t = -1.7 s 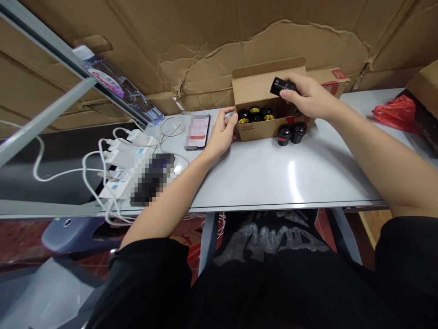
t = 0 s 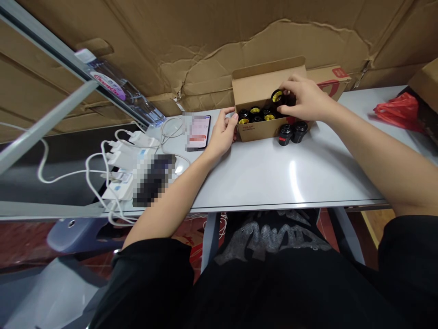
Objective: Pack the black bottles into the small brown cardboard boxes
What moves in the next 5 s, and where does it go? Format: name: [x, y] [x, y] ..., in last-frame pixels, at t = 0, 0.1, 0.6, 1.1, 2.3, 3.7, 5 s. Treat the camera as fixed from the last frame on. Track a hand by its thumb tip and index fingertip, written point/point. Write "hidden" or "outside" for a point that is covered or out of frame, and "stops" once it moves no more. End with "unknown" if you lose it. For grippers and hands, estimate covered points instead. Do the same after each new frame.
black bottle: [283, 98] [285, 99] [280, 107] stops
black bottle: [285, 134] [285, 134] [285, 134] [285, 134] [267, 130] [288, 93] [289, 92]
right hand: [279, 106]/[270, 92] [278, 110]/[267, 95] [274, 108]/[270, 96] [274, 102]/[266, 96] [262, 133]/[255, 132] [279, 111]/[280, 94] [279, 112]/[277, 95]

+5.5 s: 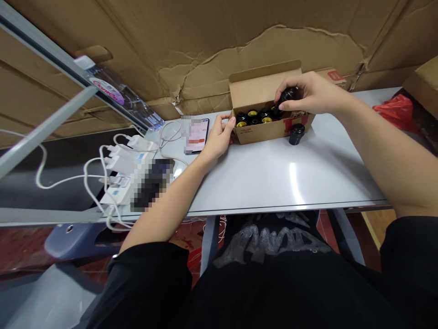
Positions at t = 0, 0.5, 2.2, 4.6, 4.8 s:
black bottle: [286, 99] [284, 108] hidden hidden hidden
black bottle: [296, 134] [296, 134] [292, 135] [301, 94] [301, 92]
right hand: [274, 115]/[272, 104] [273, 117]/[275, 102] [281, 138]/[292, 134] [299, 104]/[289, 98] [299, 101]/[288, 95]

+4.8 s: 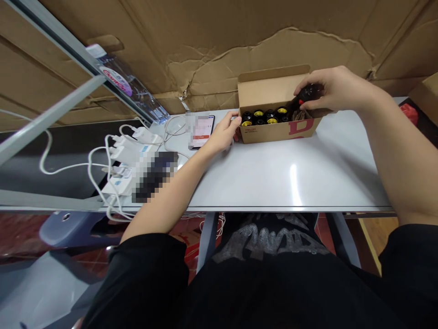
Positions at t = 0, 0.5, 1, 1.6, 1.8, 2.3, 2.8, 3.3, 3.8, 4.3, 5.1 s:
black bottle: [309, 95] [305, 102] [304, 100] [306, 95] [305, 93] [305, 98] [307, 99] [304, 99] [304, 101] [302, 101] [295, 108]
right hand: [306, 104]/[295, 97] [300, 111]/[289, 106] [294, 111]/[289, 103] [297, 108]/[293, 98] [293, 106]/[285, 96] [293, 111]/[290, 102] [298, 112]/[294, 104] [296, 110]/[294, 105] [288, 112]/[289, 104] [287, 111]/[283, 101] [286, 118]/[285, 108]

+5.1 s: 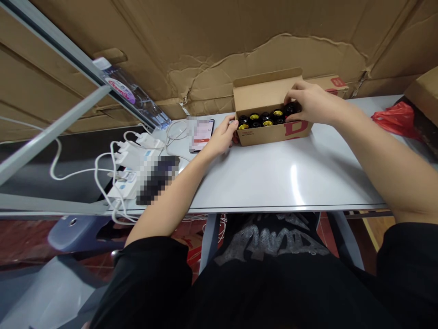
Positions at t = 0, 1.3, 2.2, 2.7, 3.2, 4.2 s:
small brown cardboard box: [272, 119] [272, 119] [274, 119] [274, 118] [273, 124] [247, 122]
left hand: [237, 120]/[240, 119] [238, 122]/[226, 100] [239, 128]/[236, 105] [241, 126]/[236, 101] [243, 132]/[243, 113] [228, 127]/[228, 118]
right hand: [283, 120]/[282, 110] [297, 98]/[313, 92] [294, 112]/[293, 79] [293, 91]/[294, 72] [286, 118]/[288, 106] [269, 128]/[255, 118]

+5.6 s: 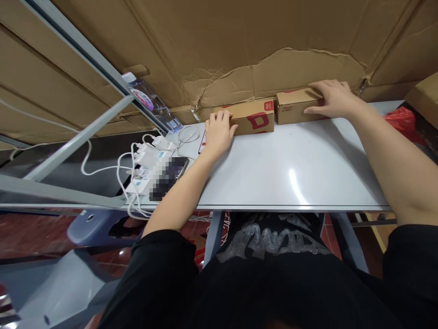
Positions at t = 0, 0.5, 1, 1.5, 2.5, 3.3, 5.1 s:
small brown cardboard box: [245, 119] [243, 114] [238, 112] stops
small brown cardboard box: [308, 104] [306, 106] [308, 113] [308, 113] [303, 132] [286, 141] [280, 139]
left hand: [236, 127]/[234, 118] [231, 124]/[232, 110] [234, 124]/[220, 107] [221, 148]/[200, 126] [257, 144]/[252, 128] [255, 150]/[242, 123] [253, 151]/[251, 138]
right hand: [303, 110]/[306, 89] [298, 114]/[306, 95] [301, 111]/[306, 101] [301, 108]/[307, 100] [286, 128]/[289, 121] [283, 92]/[294, 100] unknown

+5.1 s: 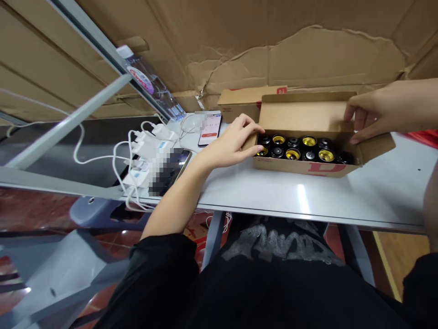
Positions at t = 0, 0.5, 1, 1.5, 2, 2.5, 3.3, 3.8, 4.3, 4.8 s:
small brown cardboard box: [307, 143] [305, 143] [308, 148] [315, 139] [324, 130] stops
black bottle: [261, 151] [261, 151] [265, 152] [275, 148] [278, 136] [280, 128] [307, 154] [293, 167] [279, 154] [277, 157]
left hand: [265, 151]/[262, 135] [261, 144]/[263, 138] [259, 147]/[263, 148] [270, 144]/[272, 145] [276, 134]/[276, 134] [275, 118]/[269, 117] [300, 171]/[304, 148] [287, 175]/[298, 165] [281, 163]/[284, 148] [296, 139]/[294, 140]

